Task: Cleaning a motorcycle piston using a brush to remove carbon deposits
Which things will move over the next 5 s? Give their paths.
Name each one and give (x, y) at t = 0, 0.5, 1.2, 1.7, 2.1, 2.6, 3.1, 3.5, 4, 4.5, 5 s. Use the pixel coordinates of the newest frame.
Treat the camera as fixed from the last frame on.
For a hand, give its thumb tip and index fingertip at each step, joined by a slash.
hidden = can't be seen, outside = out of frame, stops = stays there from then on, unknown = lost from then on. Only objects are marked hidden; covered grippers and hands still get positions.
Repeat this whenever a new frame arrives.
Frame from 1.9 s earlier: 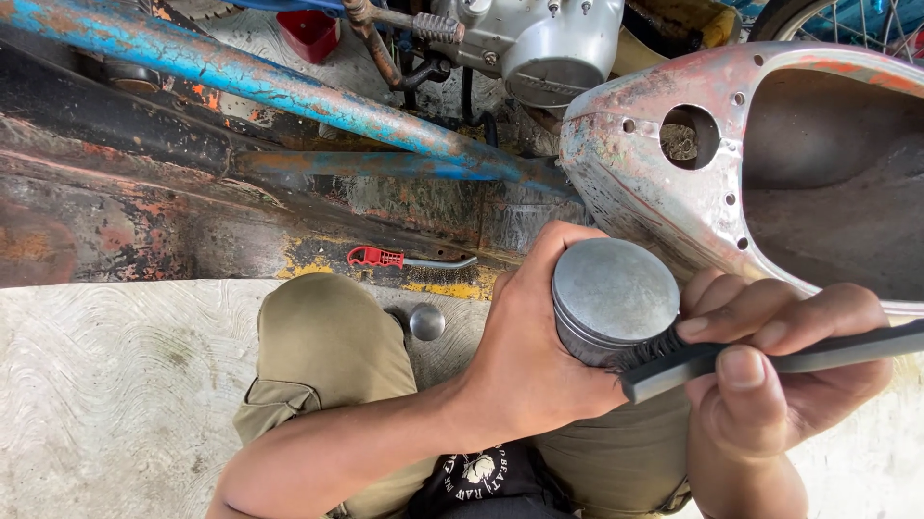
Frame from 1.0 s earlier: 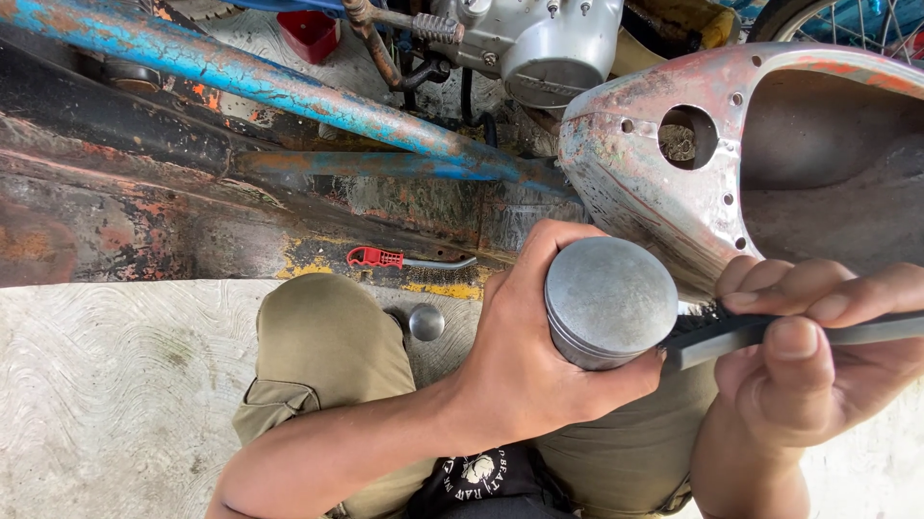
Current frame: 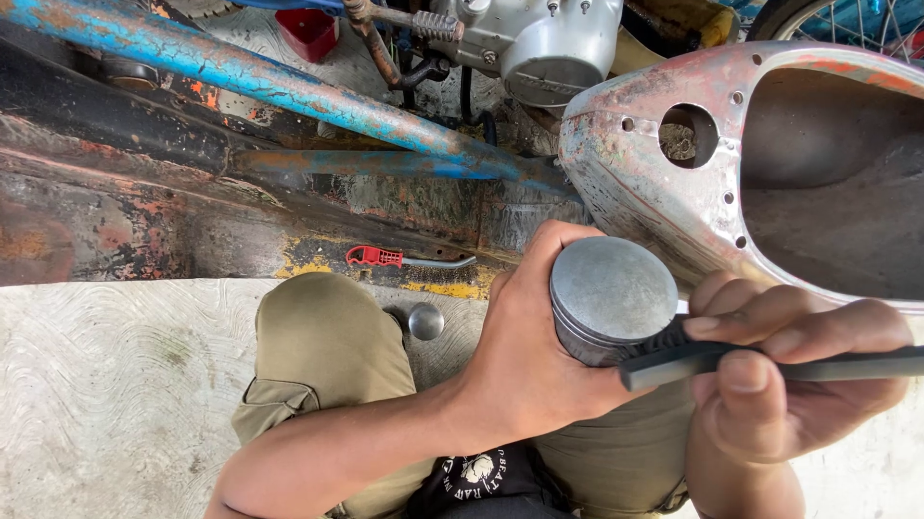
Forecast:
dark gray cleaning brush: (772, 362) (790, 345) (779, 362) (795, 340) (794, 342) (784, 357) (772, 370) (767, 386) (794, 360) (787, 367) (794, 354)
right hand: (749, 357)/(792, 344) (805, 339)/(831, 335) (765, 358)/(808, 344) (801, 328)/(832, 325) (796, 332)/(822, 325) (771, 349)/(807, 342) (756, 357)/(797, 352) (735, 373)/(780, 368) (800, 345)/(832, 347) (794, 357)/(826, 356) (803, 340)/(833, 341)

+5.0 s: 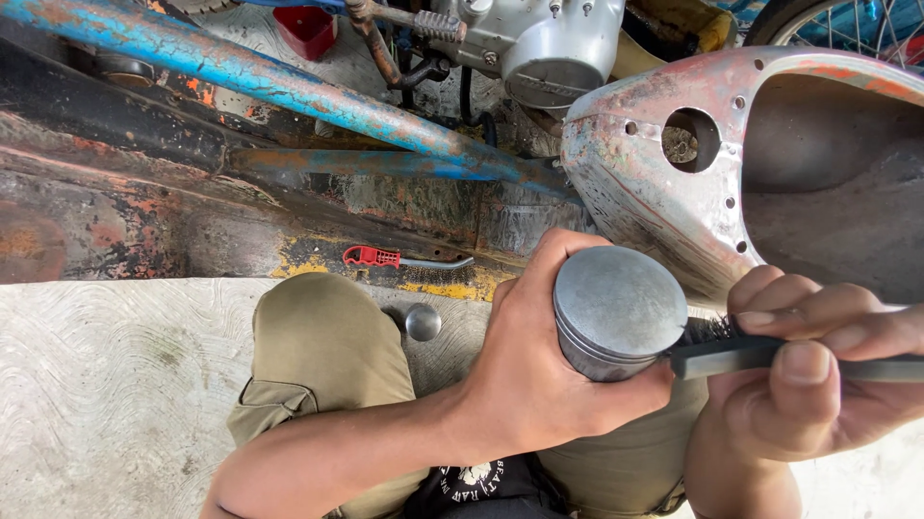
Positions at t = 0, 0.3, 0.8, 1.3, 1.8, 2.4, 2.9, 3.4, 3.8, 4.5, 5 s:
silver metal piston: (619, 313) (615, 313) (619, 324) (621, 331) (620, 334) (620, 331) (611, 317) (610, 308) (605, 299) (642, 318) (630, 322)
dark gray cleaning brush: (797, 359) (792, 364) (807, 326) (816, 316) (816, 316) (810, 332) (795, 336) (784, 354) (770, 367) (833, 328) (828, 321)
left hand: (667, 363)/(618, 265) (657, 366)/(612, 264) (679, 371)/(633, 285) (682, 383)/(645, 295) (682, 392)/(654, 298) (681, 385)/(650, 296) (664, 363)/(627, 284) (653, 362)/(613, 267) (653, 347)/(602, 255) (670, 404)/(660, 259) (688, 414)/(658, 297)
right hand: (806, 345)/(835, 346) (794, 351)/(822, 350) (806, 313)/(832, 309) (810, 300)/(836, 297) (807, 300)/(831, 294) (804, 324)/(831, 315) (788, 323)/(817, 317) (778, 340)/(809, 342) (756, 354)/(797, 358) (844, 326)/(848, 299) (821, 318)/(830, 298)

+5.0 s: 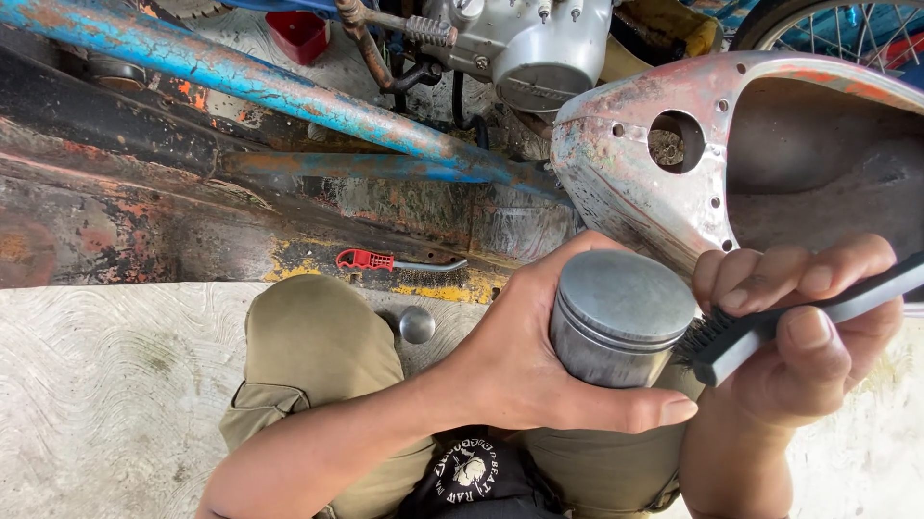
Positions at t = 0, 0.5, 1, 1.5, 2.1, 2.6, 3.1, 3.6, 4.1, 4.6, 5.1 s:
silver metal piston: (621, 317) (632, 328) (645, 332) (642, 323) (630, 303) (638, 307) (625, 327) (657, 356) (657, 342) (649, 312) (625, 279)
dark gray cleaning brush: (811, 314) (824, 310) (832, 313) (823, 335) (791, 376) (802, 381) (820, 320) (846, 314) (835, 335) (813, 361) (747, 417)
left hand: (677, 405)/(647, 293) (667, 411)/(657, 289) (668, 427)/(665, 280) (674, 409)/(648, 262) (656, 375)/(615, 233) (672, 383)/(622, 250) (680, 434)/(667, 319) (648, 442)/(682, 309) (662, 431)/(673, 283) (672, 398)/(641, 248) (620, 350)/(597, 223)
right hand: (805, 312)/(813, 292) (832, 307)/(843, 284) (843, 309)/(850, 293) (840, 331)/(855, 321) (780, 377)/(822, 380) (839, 393)/(838, 372) (827, 321)/(837, 303) (855, 313)/(853, 295) (861, 338)/(866, 325) (834, 364)/(859, 362) (654, 369)/(672, 379)

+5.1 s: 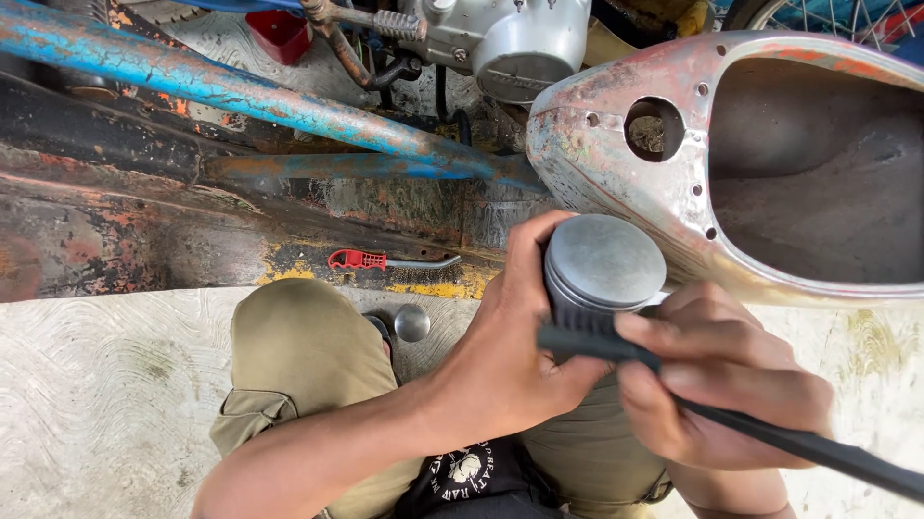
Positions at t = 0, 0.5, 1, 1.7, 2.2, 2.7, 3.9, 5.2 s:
silver metal piston: (603, 277) (598, 307) (592, 297) (590, 313) (582, 306) (579, 293) (582, 307) (588, 311)
dark gray cleaning brush: (729, 415) (790, 299) (775, 298) (790, 279) (775, 316) (759, 336) (778, 320) (768, 363)
left hand: (600, 350)/(574, 221) (636, 383)/(610, 251) (639, 361)/(592, 238) (639, 372)/(602, 254) (630, 364)/(591, 249) (620, 352)/(570, 228) (629, 361)/(588, 244) (628, 378)/(596, 253)
right hand: (636, 368)/(655, 378) (749, 332)/(760, 290) (721, 336)/(733, 301) (784, 280)/(801, 257) (769, 319)/(805, 302) (746, 340)/(784, 321) (793, 324)/(826, 308) (753, 374)/(793, 351)

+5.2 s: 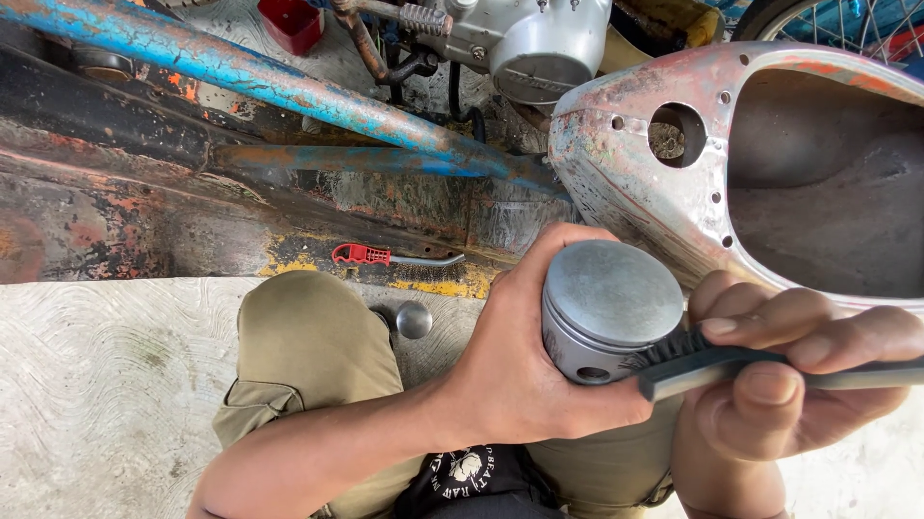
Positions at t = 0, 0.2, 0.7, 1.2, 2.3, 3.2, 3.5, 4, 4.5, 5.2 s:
silver metal piston: (611, 311) (614, 315) (612, 324) (612, 334) (606, 349) (603, 356) (602, 356) (610, 340) (605, 320) (598, 287)
dark gray cleaning brush: (787, 368) (803, 345) (809, 332) (818, 337) (826, 337) (822, 323) (826, 322) (817, 333) (797, 340) (773, 335)
left hand: (650, 379)/(620, 254) (664, 365)/(627, 264) (663, 385)/(635, 278) (664, 413)/(640, 314) (655, 442)/(637, 339) (650, 456)/(635, 345) (650, 457)/(633, 348) (669, 434)/(649, 334) (659, 377)/(628, 297) (651, 350)/(585, 233)
right hand: (773, 378)/(812, 357) (821, 344)/(839, 330) (825, 329)/(837, 317) (812, 333)/(825, 321) (794, 334)/(811, 320) (789, 317)/(805, 305) (795, 326)/(803, 306) (791, 329)/(810, 313) (780, 335)/(806, 322) (720, 320)/(756, 318)

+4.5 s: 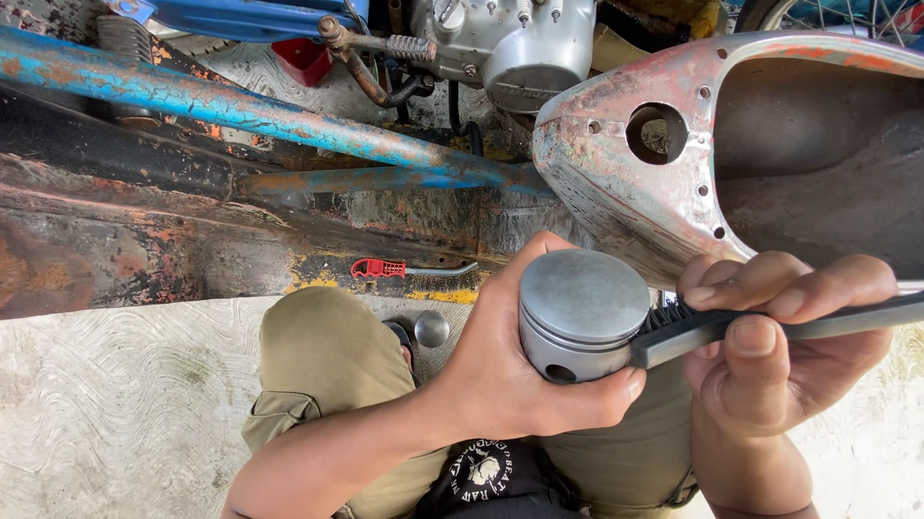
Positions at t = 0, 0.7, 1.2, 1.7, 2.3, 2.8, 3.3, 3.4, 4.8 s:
silver metal piston: (583, 316) (582, 285) (595, 307) (585, 302) (584, 300) (585, 295) (597, 289) (598, 288) (588, 287)
dark gray cleaning brush: (780, 326) (754, 322) (772, 334) (770, 334) (775, 322) (775, 316) (761, 330) (763, 330) (772, 293)
left hand: (636, 367)/(605, 292) (635, 343)/(568, 234) (645, 373)/(600, 260) (637, 358)/(598, 258) (636, 356)/(582, 246) (633, 350)/(566, 231) (626, 352)/(573, 229) (619, 358)/(572, 228) (620, 342)/(555, 220)
right hand: (759, 321)/(790, 307) (700, 310)/(739, 306) (763, 339)/(795, 323) (754, 333)/(795, 324) (754, 321)/(789, 306) (762, 311)/(797, 296) (735, 322)/(767, 314) (741, 325)/(769, 311) (749, 290)/(780, 268)

